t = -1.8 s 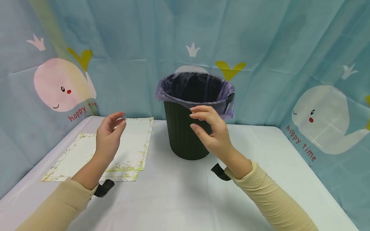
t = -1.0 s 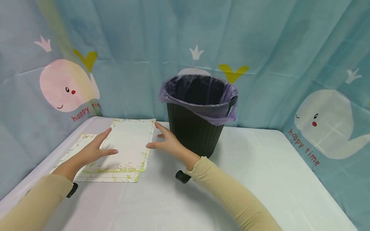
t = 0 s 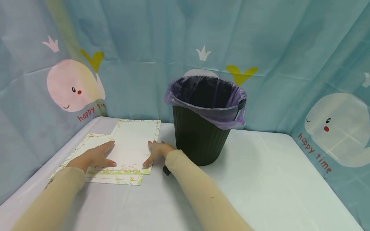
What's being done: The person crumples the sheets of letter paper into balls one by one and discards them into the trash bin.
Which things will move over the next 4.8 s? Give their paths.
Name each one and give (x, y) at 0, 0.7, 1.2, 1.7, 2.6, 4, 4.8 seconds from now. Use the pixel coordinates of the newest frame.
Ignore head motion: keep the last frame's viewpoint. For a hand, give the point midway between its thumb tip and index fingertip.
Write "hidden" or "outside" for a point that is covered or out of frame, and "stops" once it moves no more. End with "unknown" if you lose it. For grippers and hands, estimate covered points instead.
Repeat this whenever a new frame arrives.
white letter paper with floral border: (131, 145) (132, 145) (131, 146) (128, 144) (135, 141) (132, 136) (144, 152)
left hand: (110, 155) (111, 154) (111, 156) (103, 141) (107, 144) (134, 142) (138, 151)
right hand: (141, 154) (142, 155) (141, 156) (139, 158) (142, 130) (138, 155) (144, 143)

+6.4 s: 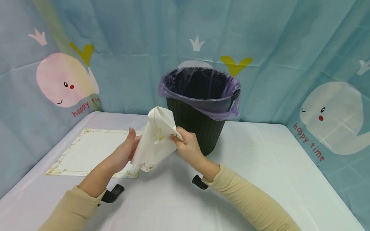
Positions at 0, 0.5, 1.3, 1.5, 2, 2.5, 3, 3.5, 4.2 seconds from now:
white letter paper with floral border: (155, 138) (150, 149) (166, 144) (169, 142) (170, 145) (164, 144) (167, 150) (169, 141) (171, 142)
left hand: (139, 133) (150, 135) (153, 135) (149, 133) (160, 140) (153, 142) (153, 148) (157, 139) (160, 134)
right hand: (165, 138) (163, 140) (174, 142) (177, 141) (178, 135) (176, 138) (176, 147) (177, 139) (171, 146)

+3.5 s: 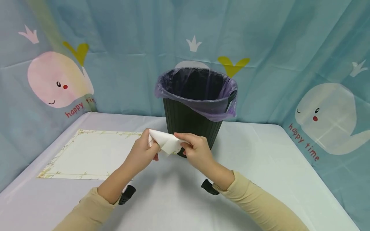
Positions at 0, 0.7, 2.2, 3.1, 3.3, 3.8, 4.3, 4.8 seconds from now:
white letter paper with floral border: (166, 142) (168, 144) (168, 149) (171, 146) (171, 145) (166, 139) (164, 141) (162, 136)
left hand: (154, 140) (157, 135) (157, 143) (161, 143) (162, 143) (158, 139) (152, 142) (157, 135)
right hand: (174, 141) (168, 147) (168, 147) (171, 146) (172, 144) (163, 136) (159, 144) (158, 137)

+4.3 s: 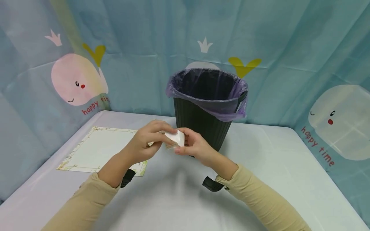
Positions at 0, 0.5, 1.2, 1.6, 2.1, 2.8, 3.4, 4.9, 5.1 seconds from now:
white letter paper with floral border: (174, 139) (172, 134) (169, 133) (172, 129) (165, 129) (169, 135) (169, 135) (175, 135) (175, 134)
left hand: (163, 139) (167, 133) (162, 135) (164, 128) (166, 128) (161, 123) (168, 131) stops
right hand: (169, 142) (169, 135) (166, 136) (169, 130) (161, 135) (162, 141) (163, 145) (168, 137) (171, 131)

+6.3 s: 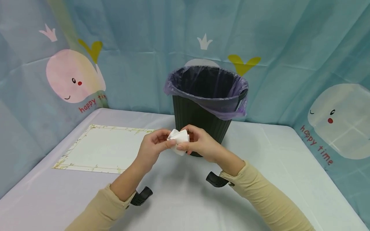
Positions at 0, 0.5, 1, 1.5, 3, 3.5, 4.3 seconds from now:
white letter paper with floral border: (179, 140) (179, 143) (179, 142) (178, 138) (154, 127) (158, 86) hidden
left hand: (171, 140) (169, 144) (169, 140) (177, 139) (153, 128) (156, 85) unknown
right hand: (174, 143) (174, 145) (176, 143) (179, 140) (243, 78) (242, 81) unknown

